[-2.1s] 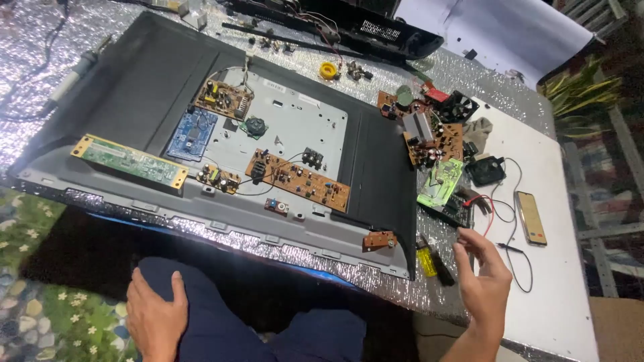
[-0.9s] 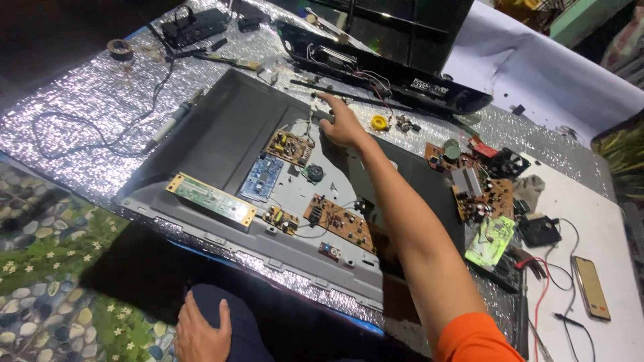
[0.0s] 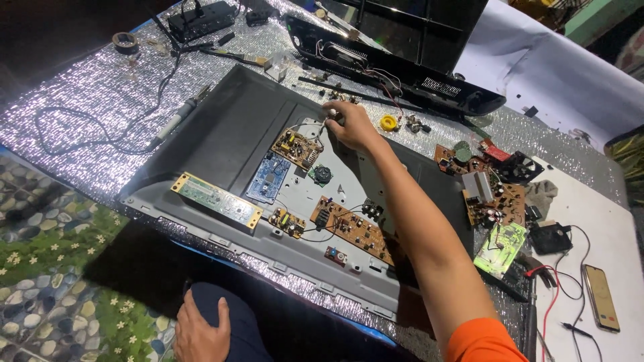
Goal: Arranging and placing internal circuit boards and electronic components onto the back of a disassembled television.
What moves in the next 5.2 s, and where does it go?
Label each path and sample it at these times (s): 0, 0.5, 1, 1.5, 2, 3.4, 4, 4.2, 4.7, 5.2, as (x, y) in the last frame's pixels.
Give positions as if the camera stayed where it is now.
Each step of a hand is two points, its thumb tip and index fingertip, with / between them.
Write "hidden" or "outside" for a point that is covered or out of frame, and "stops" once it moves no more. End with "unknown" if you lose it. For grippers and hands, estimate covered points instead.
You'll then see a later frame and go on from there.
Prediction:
small green board with round black part: (321, 175) (321, 175) (321, 175) (321, 175) (321, 175) (277, 188) (283, 191) (290, 193) stops
right hand: (330, 123)/(324, 108) (323, 135)/(328, 120) (307, 159)/(313, 141) (373, 152)/(376, 134) (355, 185)/(352, 172) (289, 190)/(294, 176) (296, 194)/(294, 174) (306, 195)/(303, 176) (306, 197)/(304, 180) (300, 190)/(304, 170)

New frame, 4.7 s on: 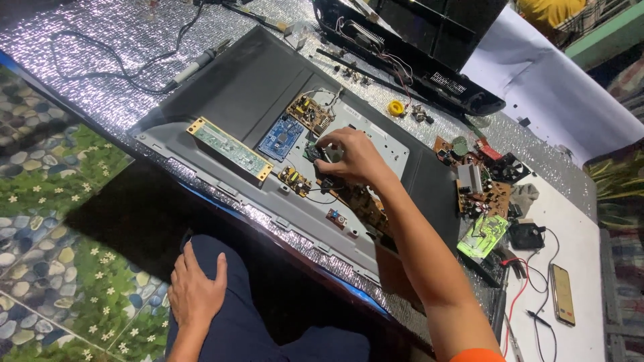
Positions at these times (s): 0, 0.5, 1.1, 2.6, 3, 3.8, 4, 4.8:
right hand: (320, 164)/(320, 148) (317, 155)/(322, 137) (310, 160)/(315, 144) (303, 163)/(306, 147) (302, 163)/(303, 148) (306, 165)/(312, 152) (306, 164)/(313, 152) (307, 166)/(318, 146)

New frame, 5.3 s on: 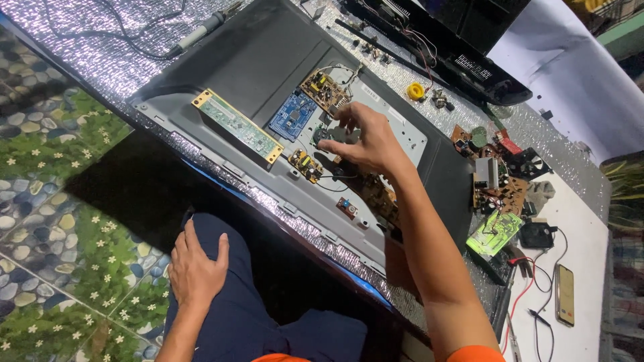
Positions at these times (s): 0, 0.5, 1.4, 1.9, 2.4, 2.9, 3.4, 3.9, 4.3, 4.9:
brown circuit board with silver heatsink: (486, 182) (486, 182) (486, 182) (486, 182) (486, 182) (486, 182) (486, 182) (486, 182) (486, 182) (468, 157)
left hand: (224, 239)/(187, 223) (222, 240)/(185, 223) (223, 241)/(186, 223) (223, 240)/(186, 223) (223, 240)/(185, 224) (222, 241)/(186, 222) (223, 240)/(185, 223) (220, 240)/(185, 223) (214, 243)/(180, 226) (206, 237)/(170, 224)
right hand: (321, 146)/(337, 124) (312, 141)/(315, 115) (318, 147)/(322, 128) (322, 140)/(328, 121) (309, 132)/(304, 118) (307, 133)/(290, 119) (309, 136)/(290, 122) (313, 134)/(292, 118) (405, 152)/(406, 127) (464, 167)/(476, 158)

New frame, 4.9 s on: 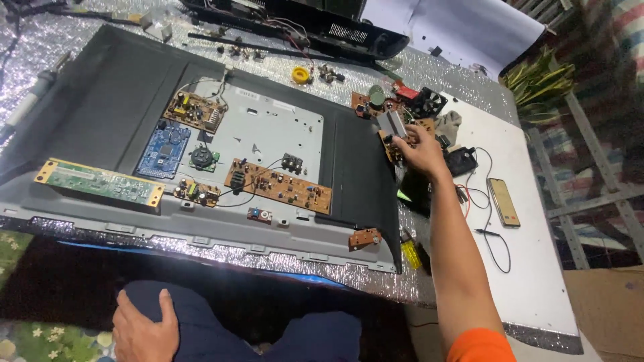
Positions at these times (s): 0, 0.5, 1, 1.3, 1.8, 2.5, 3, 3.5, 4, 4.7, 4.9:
brown circuit board with silver heatsink: (395, 131) (419, 136) (449, 129) (481, 136) (490, 133) (424, 113) (370, 67) (295, 64) (293, 104) (286, 104) (286, 109)
flat green circuit board: (411, 191) (411, 191) (424, 182) (433, 182) (443, 184) (382, 189) (336, 151) (267, 149) stops
left hand: (164, 296)/(121, 296) (176, 293)/(134, 291) stops
right hand: (395, 141)/(406, 129) (411, 143)/(432, 127) (453, 125)/(462, 118) (499, 125)/(491, 125) (506, 130)/(512, 126) (410, 116)/(442, 103) (360, 59)/(395, 52) (280, 56)/(318, 43) (274, 84)/(318, 80) (277, 78)/(326, 78) (279, 81)/(319, 88)

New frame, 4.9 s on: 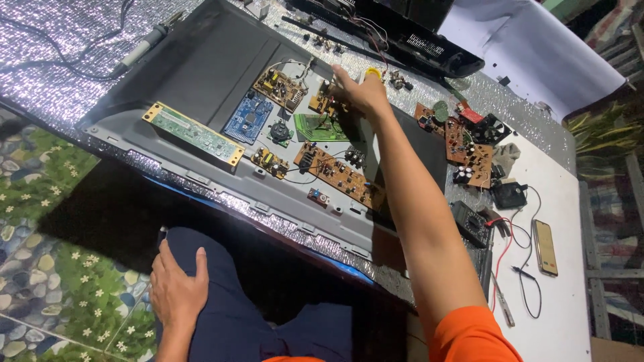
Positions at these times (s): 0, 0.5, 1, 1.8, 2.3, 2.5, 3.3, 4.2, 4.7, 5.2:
right hand: (333, 67)/(366, 81) (359, 76)/(363, 77) (356, 84)/(356, 86) (357, 164)/(357, 150) (353, 143)/(355, 125) (343, 143)/(351, 121) (335, 142)/(350, 125) (335, 140)/(354, 131) stops

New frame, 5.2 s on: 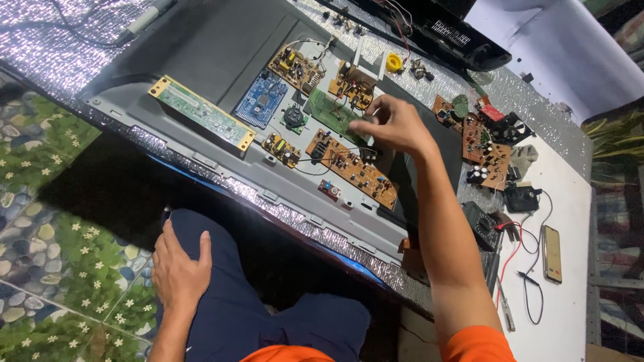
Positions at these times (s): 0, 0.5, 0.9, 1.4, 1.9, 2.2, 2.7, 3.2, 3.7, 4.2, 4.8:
right hand: (353, 127)/(369, 119) (368, 83)/(380, 49) (362, 84)/(367, 74) (361, 73)/(378, 52) (295, 129)/(298, 111) (291, 125)/(294, 107) (283, 126)/(290, 98) (289, 129)/(291, 105) (290, 129)/(294, 107) (333, 97)/(336, 76) (374, 98)/(390, 61)

